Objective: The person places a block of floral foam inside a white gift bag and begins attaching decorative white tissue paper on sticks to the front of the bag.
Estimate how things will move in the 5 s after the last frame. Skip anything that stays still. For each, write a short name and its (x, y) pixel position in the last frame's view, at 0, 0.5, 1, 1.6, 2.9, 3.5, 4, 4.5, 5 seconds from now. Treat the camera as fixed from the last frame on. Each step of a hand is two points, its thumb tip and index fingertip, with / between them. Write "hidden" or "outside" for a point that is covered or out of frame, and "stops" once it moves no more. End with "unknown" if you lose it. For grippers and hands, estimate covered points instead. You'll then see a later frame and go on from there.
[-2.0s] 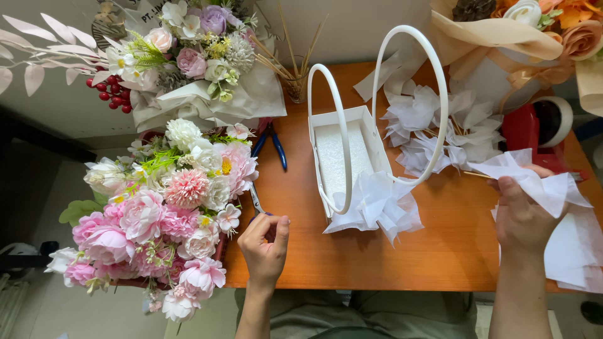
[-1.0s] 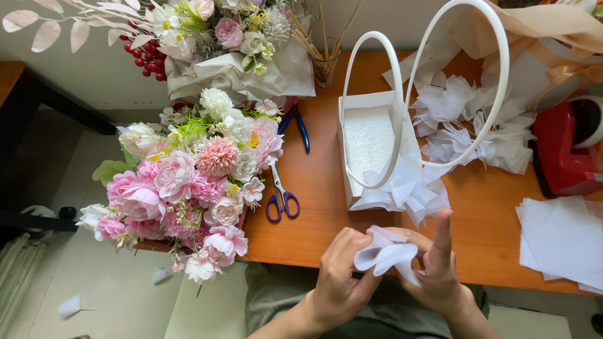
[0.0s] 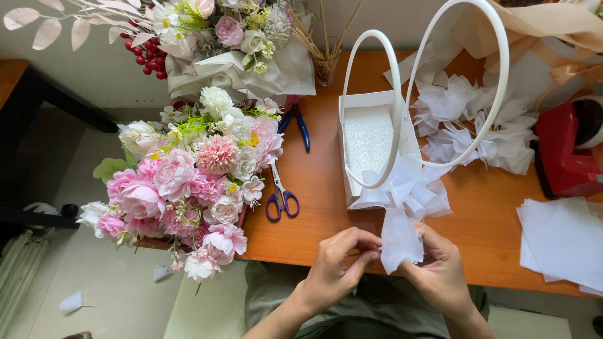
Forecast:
white tissue paper on a stick: (399, 241) (392, 241) (409, 252) (448, 260) (393, 223) (394, 222) (389, 221) (387, 223) (380, 219)
left hand: (376, 251)/(380, 242) (369, 240)/(369, 243) (374, 244)/(370, 240) (363, 205)/(357, 175) (373, 203)/(362, 182) (358, 174)/(354, 179) (359, 171)/(356, 177) stops
right hand: (389, 256)/(395, 247) (392, 261)/(399, 230) (399, 253)/(400, 248) (435, 245)/(439, 240) (385, 211)/(393, 209) (387, 210)/(393, 209) (381, 210)/(389, 208) (378, 214)/(389, 209) (379, 213)/(384, 206)

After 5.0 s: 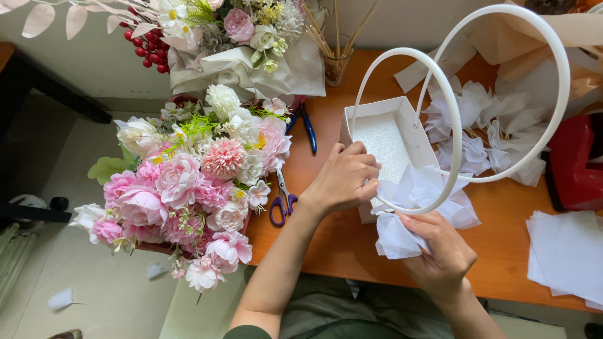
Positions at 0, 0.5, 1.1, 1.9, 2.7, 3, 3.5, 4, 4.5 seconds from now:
white tissue paper on a stick: (398, 236) (393, 230) (386, 228) (388, 214) (382, 215) (379, 216) (371, 224) (371, 213) (386, 215)
left hand: (372, 181)/(371, 184) (372, 181)/(370, 184) (374, 181)/(371, 185) (374, 181)/(373, 185) (376, 182)/(372, 184) (376, 179)/(373, 184) (374, 179)/(374, 183) (375, 179)/(374, 182) (336, 196)/(348, 182)
right hand: (397, 230)/(403, 222) (394, 225)/(401, 219) (390, 220)/(393, 223) (398, 217)/(395, 212) (393, 210)/(388, 207) (401, 215)/(382, 209) (387, 215)/(383, 215) (402, 206)/(383, 210) (416, 248)/(423, 236)

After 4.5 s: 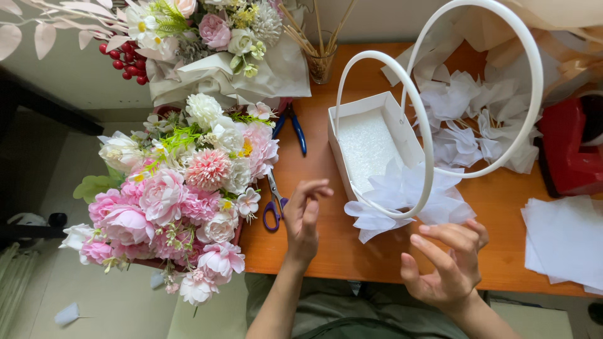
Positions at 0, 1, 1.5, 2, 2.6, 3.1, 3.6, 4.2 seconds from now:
white tissue paper on a stick: (373, 218) (370, 217) (374, 215) (372, 208) (372, 212) (369, 208) stops
left hand: (321, 202)/(333, 185) (386, 233)/(374, 243) (389, 226)/(371, 224) (374, 217)/(371, 226) (372, 217)/(372, 223) (374, 217)/(371, 218) stops
right hand: (404, 250)/(411, 238) (401, 212)/(400, 219) (397, 231)/(408, 215) (386, 208)/(410, 226) (419, 217)/(399, 220) (404, 224)/(409, 234) (393, 218)/(403, 220) (391, 223)/(398, 239)

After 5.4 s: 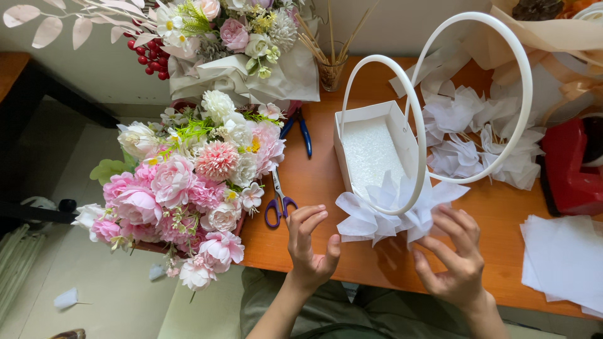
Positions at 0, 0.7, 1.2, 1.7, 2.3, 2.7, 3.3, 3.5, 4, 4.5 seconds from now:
white gift bag with loop handles: (380, 155) (380, 155) (381, 163) (373, 186) (370, 177) stops
white tissue paper on a stick: hidden hidden hidden hidden hidden hidden hidden (514, 121) (519, 101) (591, 141)
left hand: (334, 234)/(326, 215) (315, 151)/(314, 136) (316, 134)/(340, 132) (316, 236)/(310, 202) (328, 229)/(301, 190) (353, 214)/(330, 191) (353, 208)/(326, 197) stops
right hand: (419, 248)/(421, 244) (447, 243)/(449, 236) (368, 255)/(393, 224) (413, 226)/(419, 213) (414, 221)/(417, 229) (500, 217)/(522, 187) (528, 165)/(524, 159) (514, 138)/(510, 135) (510, 122)/(518, 124) (541, 156)/(534, 163)

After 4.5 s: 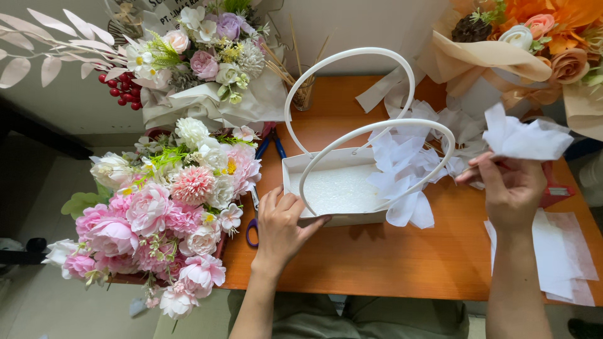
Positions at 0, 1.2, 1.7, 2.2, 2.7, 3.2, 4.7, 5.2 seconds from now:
white tissue paper on a stick: (523, 139) (429, 230) (403, 210) (405, 209) (403, 207) (398, 210) stops
left hand: (327, 217)/(300, 211) (326, 215)/(300, 211) (326, 215)/(301, 210) (327, 216)/(301, 209) (327, 216)/(301, 210) (328, 216)/(305, 207) (324, 222)/(310, 200) (323, 223)/(310, 199)
right hand: (485, 156)/(481, 162) (418, 224)/(414, 226) (404, 212)/(406, 213) (405, 213)/(404, 215) (405, 212)/(411, 232) (408, 213)/(403, 224) (401, 204)/(406, 216) (401, 209)/(405, 215)

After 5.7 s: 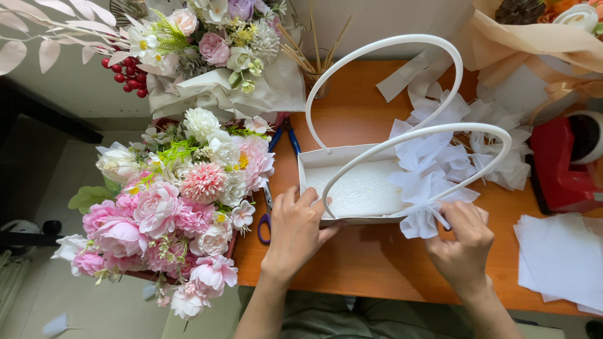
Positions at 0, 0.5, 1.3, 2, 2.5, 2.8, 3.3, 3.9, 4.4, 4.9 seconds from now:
white tissue paper on a stick: hidden hidden hidden hidden hidden (481, 116) (470, 107) outside (446, 216) (447, 221)
right hand: (429, 215)/(433, 226) (427, 224)/(432, 236) (423, 214)/(431, 220) (395, 255)/(419, 211) (504, 150)/(506, 142) (470, 132)/(475, 135) (486, 119)/(485, 116) (571, 157)/(564, 160) (417, 222)/(413, 224) (434, 220)/(435, 236)

